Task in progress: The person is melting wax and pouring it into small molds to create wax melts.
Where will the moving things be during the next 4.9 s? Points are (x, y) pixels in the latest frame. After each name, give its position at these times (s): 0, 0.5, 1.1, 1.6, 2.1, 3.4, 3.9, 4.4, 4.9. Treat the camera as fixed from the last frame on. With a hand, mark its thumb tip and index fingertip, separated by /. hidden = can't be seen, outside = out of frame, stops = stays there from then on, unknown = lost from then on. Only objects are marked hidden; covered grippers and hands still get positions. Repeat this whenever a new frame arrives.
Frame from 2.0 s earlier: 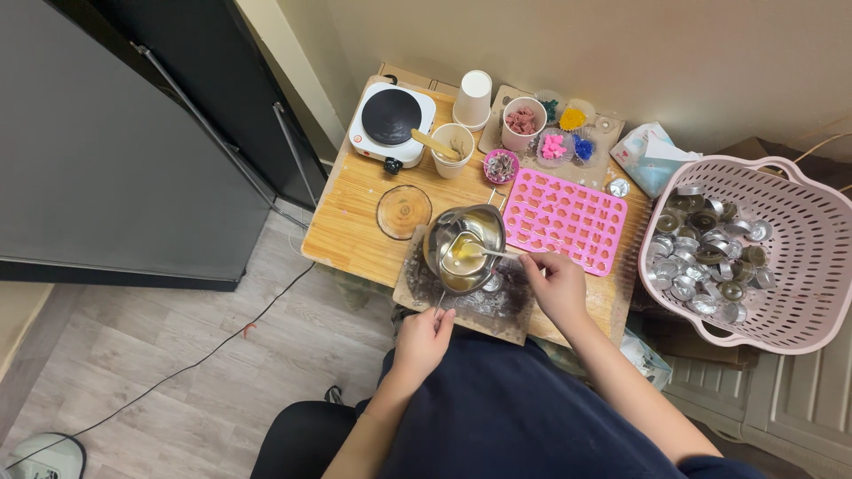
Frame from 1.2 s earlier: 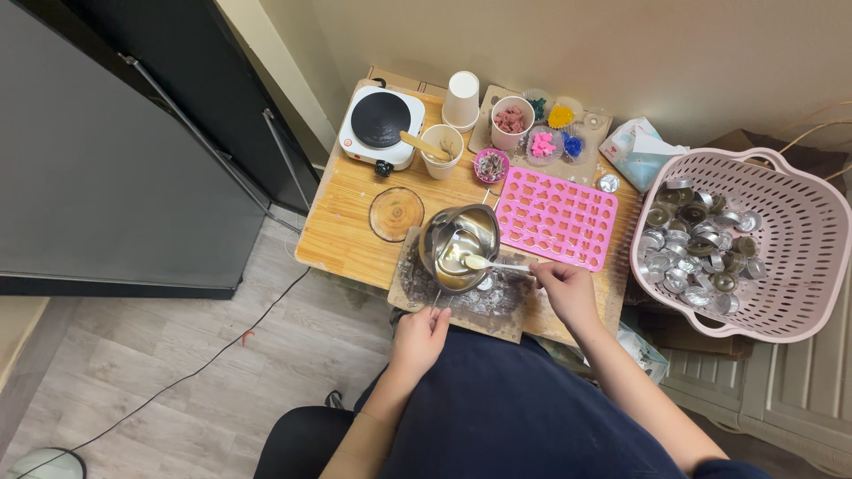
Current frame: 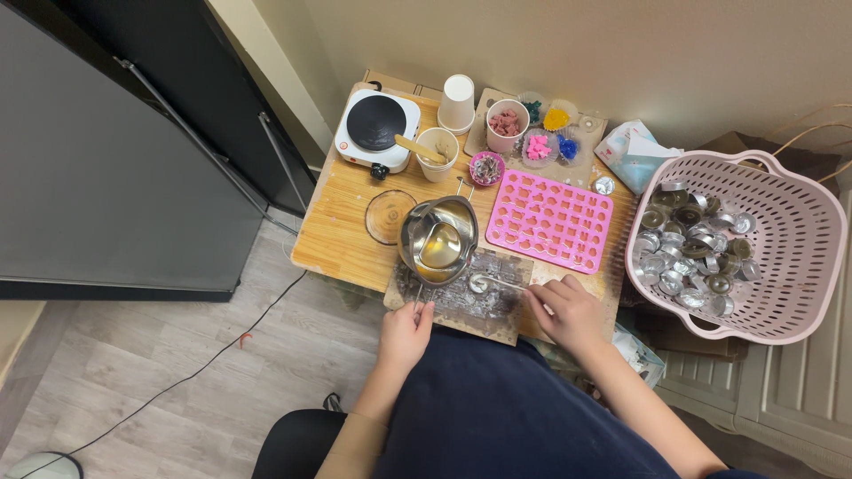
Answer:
stainless steel melting pot: (438, 239) (447, 248) (455, 252) (456, 252) (442, 248) (432, 244) (426, 246) (418, 246) (403, 242)
white plastic spoon: (501, 282) (502, 253) (486, 265) (483, 267) (499, 278) (497, 264) (454, 257) (442, 257) (449, 251)
left hand: (432, 303)/(425, 318) (439, 310)/(429, 326) (446, 314)/(438, 328) (446, 314)/(437, 329) (434, 310)/(426, 325) (426, 308)/(420, 323) (420, 310)/(414, 323) (415, 308)/(410, 323) (403, 305)/(399, 322)
right hand: (527, 293)/(532, 291) (533, 261)/(537, 262) (518, 264)/(520, 270) (516, 265)/(514, 279) (535, 279)/(533, 292) (530, 271)/(532, 270) (482, 254)/(485, 256) (472, 249)/(476, 263) (483, 244)/(484, 258)

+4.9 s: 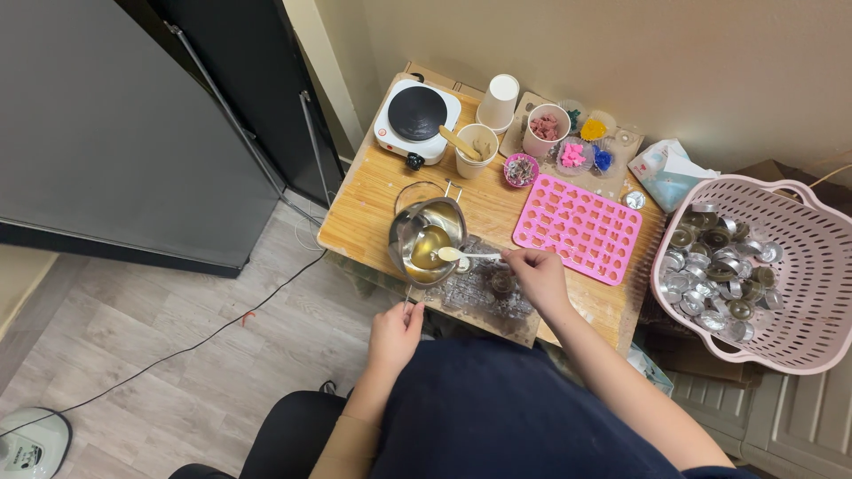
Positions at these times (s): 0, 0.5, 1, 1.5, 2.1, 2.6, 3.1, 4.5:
stainless steel melting pot: (427, 241) (413, 239) (416, 240) (423, 241) (468, 254) (479, 258) (472, 253) (456, 243)
white plastic spoon: (471, 255) (484, 264) (480, 266) (486, 265) (508, 254) (502, 269) (518, 278) (524, 287)
left hand: (421, 303)/(415, 320) (411, 301)/(404, 319) (413, 303)/(406, 319) (418, 303)/(412, 319) (454, 316)/(444, 329) (462, 318)/(451, 331) (456, 313)/(446, 327) (444, 304)/(436, 318)
right hand: (506, 252)/(505, 266) (517, 260)/(517, 275) (503, 271)/(506, 271) (517, 271)/(520, 270) (534, 263)/(536, 263) (536, 268)/(534, 279) (555, 282)/(550, 290) (547, 302)/(551, 299)

